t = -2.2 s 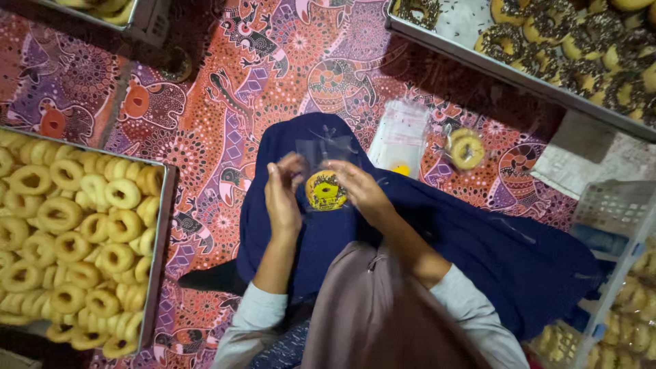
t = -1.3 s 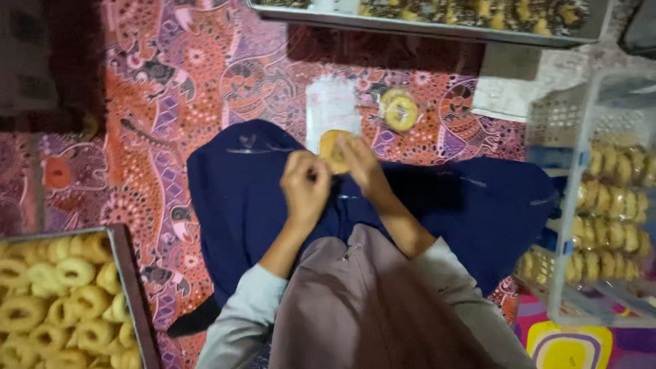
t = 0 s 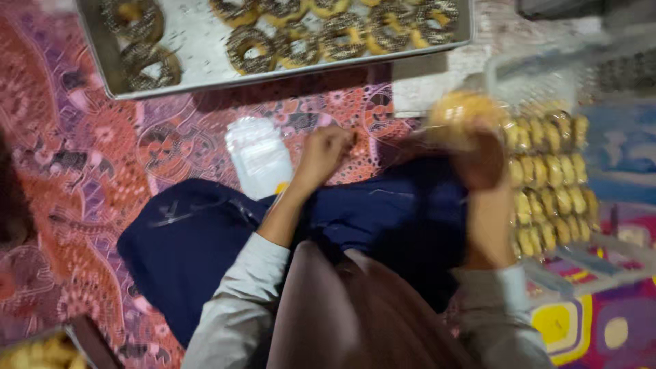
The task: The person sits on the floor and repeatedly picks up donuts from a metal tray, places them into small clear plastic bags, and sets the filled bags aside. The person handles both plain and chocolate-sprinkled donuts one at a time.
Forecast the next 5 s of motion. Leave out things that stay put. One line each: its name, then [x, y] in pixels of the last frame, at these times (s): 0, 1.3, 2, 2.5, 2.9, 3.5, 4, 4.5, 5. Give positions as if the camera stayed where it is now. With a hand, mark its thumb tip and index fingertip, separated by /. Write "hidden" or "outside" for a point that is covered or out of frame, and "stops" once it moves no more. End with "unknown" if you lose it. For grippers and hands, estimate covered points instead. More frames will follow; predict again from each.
chocolate-sprinkled donut: [152, 68] [152, 68] [152, 68] [152, 68] [152, 68] [152, 68] [152, 68] [148, 47] [147, 163]
clear plastic bag with yellow logo: hidden hidden hidden hidden [256, 157] [205, 164] [151, 152] [154, 144] [149, 137]
left hand: [332, 132]/[336, 138] [265, 152]/[255, 145] [256, 158]/[250, 151] [254, 172]/[248, 165] [243, 155]/[242, 152] [188, 148]/[173, 138] [123, 135]/[121, 135] [116, 139]/[127, 124] [123, 142]/[133, 105]
right hand: [479, 119]/[464, 115] [485, 98]/[514, 77] [542, 123]/[545, 126] [530, 96]/[542, 91] [284, 164]/[280, 152] [211, 171]/[194, 154] [191, 83]/[192, 69] [165, 80]/[135, 23] [156, 179]/[132, 144]

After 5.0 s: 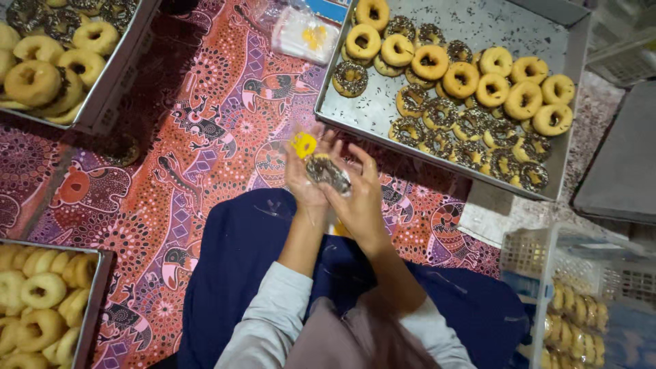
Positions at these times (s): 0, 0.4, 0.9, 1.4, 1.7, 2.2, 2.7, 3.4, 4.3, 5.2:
chocolate-sprinkled donut: [328, 174] [350, 192] [283, 262] [278, 253] [278, 256] [269, 239] [395, 206] [400, 215] stops
clear plastic bag with yellow logo: [308, 156] [325, 183] [284, 249] [280, 247] [278, 252] [270, 237] [396, 206] [400, 215] stops
chocolate-sprinkled donut: [350, 78] [350, 78] [350, 78] [350, 78] [350, 78] [350, 78] [350, 78] [350, 78] [350, 78] [323, 169]
clear plastic bag with yellow logo: hidden hidden hidden hidden hidden hidden hidden [349, 207] [321, 174] [306, 155]
left hand: [291, 151]/[315, 131] [348, 223]/[336, 193] [268, 241]/[276, 237] [261, 248]/[267, 238] [243, 245]/[244, 231] [251, 251]/[248, 260] [339, 213]/[334, 198] [343, 198]/[347, 189] [313, 162]/[298, 143] [285, 148]/[293, 134]
right hand: [325, 187]/[333, 157] [351, 205]/[346, 173] [283, 258]/[282, 251] [310, 221]/[308, 199] [286, 256]/[280, 235] [298, 243]/[298, 248] [409, 201]/[412, 197] [355, 207]/[364, 200] [336, 202]/[326, 193] [322, 184]/[334, 151]

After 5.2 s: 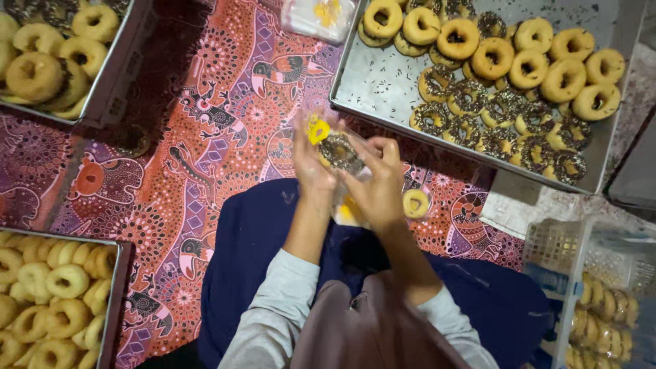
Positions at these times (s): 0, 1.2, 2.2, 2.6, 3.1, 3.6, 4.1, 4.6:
chocolate-sprinkled donut: [339, 153] [298, 245] [302, 233] [289, 243] [320, 230] [317, 229] [407, 198] [409, 200]
clear plastic bag with yellow logo: [321, 138] [298, 233] [303, 220] [288, 234] [317, 224] [316, 227] [407, 199] [410, 201]
left hand: [299, 131]/[308, 116] [283, 239]/[286, 232] [288, 250]/[294, 239] [267, 233]/[272, 227] [286, 240]/[285, 247] [313, 230]/[309, 234] [348, 181]/[352, 178] [364, 174]/[356, 151]
right hand: [338, 169]/[351, 134] [310, 218]/[303, 196] [309, 257]/[308, 223] [306, 224]/[299, 216] [340, 236]/[339, 243] [355, 229]/[348, 224] [418, 192]/[439, 184] [372, 180]/[370, 173]

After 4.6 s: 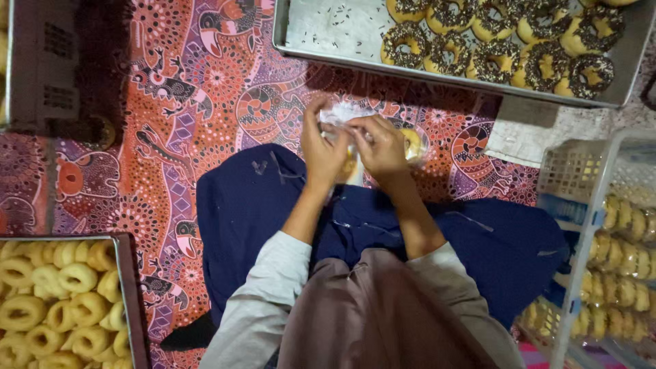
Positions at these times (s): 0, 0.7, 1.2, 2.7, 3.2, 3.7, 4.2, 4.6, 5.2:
chocolate-sprinkled donut: [408, 8] [408, 8] outside [257, 259] [266, 234] [272, 233] [251, 225] [281, 240] [412, 148]
clear plastic bag with yellow logo: [343, 138] [307, 94] [293, 119] [263, 242] [264, 217] [271, 222] [251, 215] [280, 237] [410, 147]
left hand: [338, 128]/[323, 101] [323, 155]/[300, 121] [266, 97]/[283, 94] [258, 222]/[265, 215] [242, 239]/[214, 228] [238, 221]/[253, 213] [219, 210]/[230, 211] [261, 251]/[262, 258] [407, 141]/[391, 138]
right hand: [353, 132]/[350, 124] [349, 169]/[347, 162] [377, 8]/outside [258, 246]/[242, 238] [287, 230]/[282, 201] [281, 203]/[279, 201] [267, 193]/[268, 195] [302, 237]/[303, 237] [419, 143]/[426, 136]

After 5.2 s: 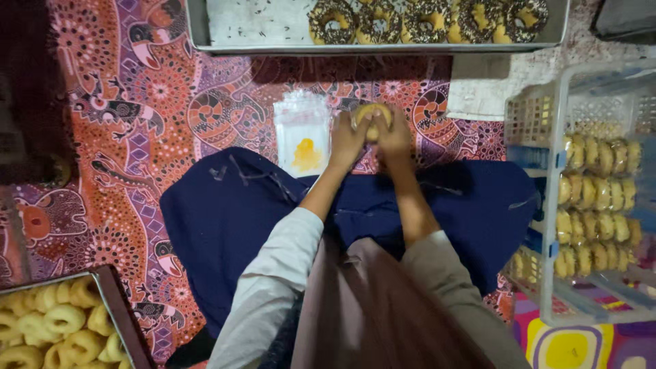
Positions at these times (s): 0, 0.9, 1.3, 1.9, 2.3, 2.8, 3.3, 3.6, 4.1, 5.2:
chocolate-sprinkled donut: hidden [352, 137] [354, 138] [380, 126] [437, 119] hidden hidden hidden hidden hidden
clear plastic bag with yellow logo: hidden [355, 138] [358, 140] [382, 127] [437, 119] hidden hidden hidden hidden hidden
chocolate-sprinkled donut: [353, 129] [341, 131] [347, 133] [370, 129] [440, 131] hidden hidden hidden hidden hidden
clear plastic bag with yellow logo: [355, 130] [343, 131] [350, 135] [371, 131] [440, 131] hidden hidden hidden hidden hidden
chocolate-sprinkled donut: [372, 120] [327, 124] [337, 127] [354, 133] [441, 146] [581, 124] hidden hidden hidden hidden
clear plastic bag with yellow logo: [372, 120] [329, 126] [340, 130] [355, 135] [441, 146] [581, 124] hidden hidden hidden hidden
chocolate-sprinkled donut: [332, 22] [332, 22] [332, 22] [332, 22] [332, 22] [332, 22] [332, 22] [332, 22] [332, 22] [331, 75]
clear plastic bag with yellow logo: hidden hidden hidden hidden hidden hidden hidden [307, 138] [315, 136] [260, 100]
left hand: [367, 115]/[353, 115] [311, 126]/[337, 114] [323, 131]/[347, 120] [336, 138]/[357, 117] [422, 122]/[427, 109] [302, 127]/[298, 124] [302, 134]/[304, 133] [307, 143]/[305, 134] [297, 109]/[291, 97] [221, 80]/[240, 67]
right hand: [379, 114]/[387, 106] [383, 142]/[381, 140] [364, 163]/[371, 153] [422, 121]/[417, 114] [433, 151]/[438, 121] [582, 129]/[593, 119] [367, 119]/[365, 107] [322, 117]/[330, 99] [330, 132]/[327, 109] [332, 106]/[330, 53]

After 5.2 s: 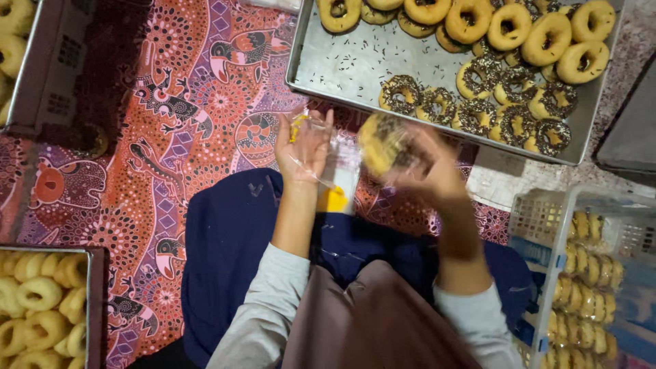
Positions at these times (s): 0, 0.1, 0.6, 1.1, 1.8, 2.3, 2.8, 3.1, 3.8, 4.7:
chocolate-sprinkled donut: [385, 145] [353, 172] [326, 185] [246, 275] [253, 249] [257, 269] [263, 277] [249, 237] [382, 195] [403, 208]
clear plastic bag with yellow logo: [306, 141] [308, 142] [307, 177] [246, 267] [247, 239] [258, 265] [263, 272] [249, 236] [382, 195] [403, 207]
clear plastic bag with yellow logo: hidden hidden hidden hidden hidden hidden hidden hidden [335, 178] [345, 187]
left hand: [277, 114]/[300, 109] [277, 121]/[295, 109] [338, 229]/[306, 188] [223, 253]/[232, 248] [240, 263]/[238, 246] [235, 240]/[246, 244] [253, 249]/[257, 248] [218, 255]/[222, 258] [328, 186]/[329, 171] [337, 172]/[337, 160]
right hand: [385, 173]/[390, 126] [348, 194]/[359, 154] [333, 203]/[333, 166] [249, 274]/[248, 267] [272, 270]/[269, 231] [277, 243]/[270, 231] [286, 257]/[281, 257] [282, 244]/[284, 248] [398, 179]/[396, 173] [355, 195]/[355, 177]

